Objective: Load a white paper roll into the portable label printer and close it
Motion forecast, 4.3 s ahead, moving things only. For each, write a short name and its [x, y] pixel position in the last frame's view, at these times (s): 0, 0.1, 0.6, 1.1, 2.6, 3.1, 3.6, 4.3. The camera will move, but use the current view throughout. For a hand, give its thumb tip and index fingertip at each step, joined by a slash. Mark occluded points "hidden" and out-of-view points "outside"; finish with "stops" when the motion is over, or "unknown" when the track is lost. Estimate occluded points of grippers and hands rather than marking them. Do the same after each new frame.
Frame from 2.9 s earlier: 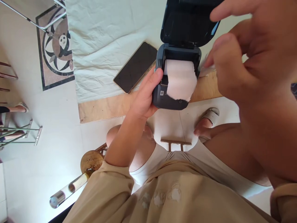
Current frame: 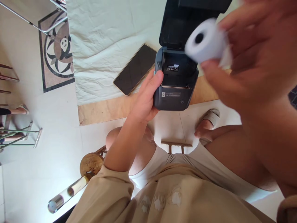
dark portable label printer: [176, 77] [176, 77] [176, 78] [177, 79] [184, 68] [185, 68] [187, 67] [180, 67]
white paper roll with narrow core: [209, 43] [191, 66] [177, 76] [178, 81] hidden [179, 91] [188, 66] [273, 33]
left hand: [162, 66]/[172, 70] [164, 66]/[171, 69] [160, 69]/[169, 73] [173, 86]/[165, 69] unknown
right hand: [198, 67]/[208, 28] [191, 74]/[194, 47] [185, 79]/[177, 86] unknown

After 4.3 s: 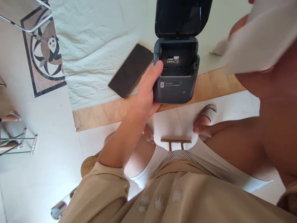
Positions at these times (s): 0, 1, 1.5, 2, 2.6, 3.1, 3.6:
white paper roll with wide black core: hidden [236, 32] hidden hidden [182, 69] [180, 70] [179, 89]
white paper roll with narrow core: [269, 34] [211, 64] stops
left hand: [162, 53]/[171, 64] [162, 52]/[175, 61] [163, 55]/[174, 62] [169, 60]/[171, 62] [175, 64]/[169, 62] [175, 77]/[167, 67] [175, 77]/[167, 61]
right hand: [209, 63]/[201, 59] [218, 54]/[229, 19] unknown

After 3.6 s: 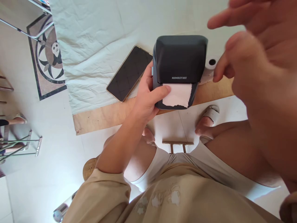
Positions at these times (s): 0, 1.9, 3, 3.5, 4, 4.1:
white paper roll with wide black core: [177, 93] [187, 68] hidden hidden [259, 27] [259, 27]
left hand: [173, 81]/[165, 64] [172, 65]/[173, 60] [160, 64]/[165, 65] [162, 63]/[166, 60] [161, 63]/[165, 62] [162, 63]/[168, 61]
right hand: [213, 52]/[208, 17] [195, 67]/[191, 47] unknown

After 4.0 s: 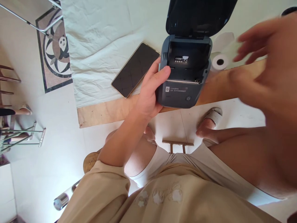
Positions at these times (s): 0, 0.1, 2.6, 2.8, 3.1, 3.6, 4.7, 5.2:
dark portable label printer: [185, 70] [185, 70] [184, 70] [185, 70] [184, 70] [188, 71] [187, 73] [192, 74]
white paper roll with narrow core: [218, 64] [216, 65] hidden [226, 64] [233, 59] hidden [194, 75] [194, 100]
left hand: [169, 60]/[173, 58] [170, 60]/[175, 58] [170, 61]/[173, 60] [170, 61]/[175, 61] [171, 61]/[174, 60] [179, 60]/[177, 59] [186, 81]/[178, 58] [186, 80]/[180, 59]

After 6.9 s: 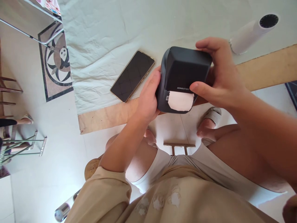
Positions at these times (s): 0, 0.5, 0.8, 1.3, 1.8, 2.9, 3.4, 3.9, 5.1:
white paper roll with wide black core: [254, 34] [254, 34] [254, 34] [254, 34] hidden hidden hidden [211, 56] [186, 81]
white paper roll with narrow core: [181, 100] [178, 102] [187, 78] [188, 79] [196, 73] [215, 59] stops
left hand: [157, 63]/[175, 71] [160, 64]/[166, 79] [173, 69]/[177, 68] [178, 74]/[180, 69] [167, 66]/[173, 71] [169, 67]/[173, 71] [168, 70]/[172, 70] [169, 69]/[173, 69] [180, 85]/[170, 66]
right hand: [188, 88]/[193, 49] [184, 100]/[188, 50] [209, 66]/[205, 40] [190, 80]/[192, 73] unknown

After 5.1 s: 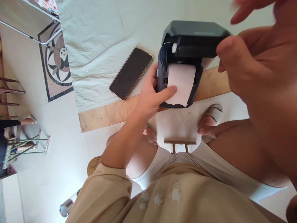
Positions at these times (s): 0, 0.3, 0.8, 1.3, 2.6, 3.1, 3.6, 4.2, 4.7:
white paper roll with wide black core: [181, 76] [177, 93] [177, 101] [178, 99] [187, 75] [219, 48] [249, 23] [251, 19] [251, 19]
white paper roll with narrow core: [212, 52] [212, 52] [212, 52] [212, 52] [212, 52] [212, 52] [212, 52] [210, 51] [218, 53]
left hand: [177, 81]/[167, 62] [175, 80]/[166, 64] [175, 76]/[173, 60] [162, 62]/[174, 64] [177, 67]/[178, 63] [165, 60]/[171, 68] [169, 58]/[173, 68] [166, 62]/[173, 67] [167, 61]/[173, 68]

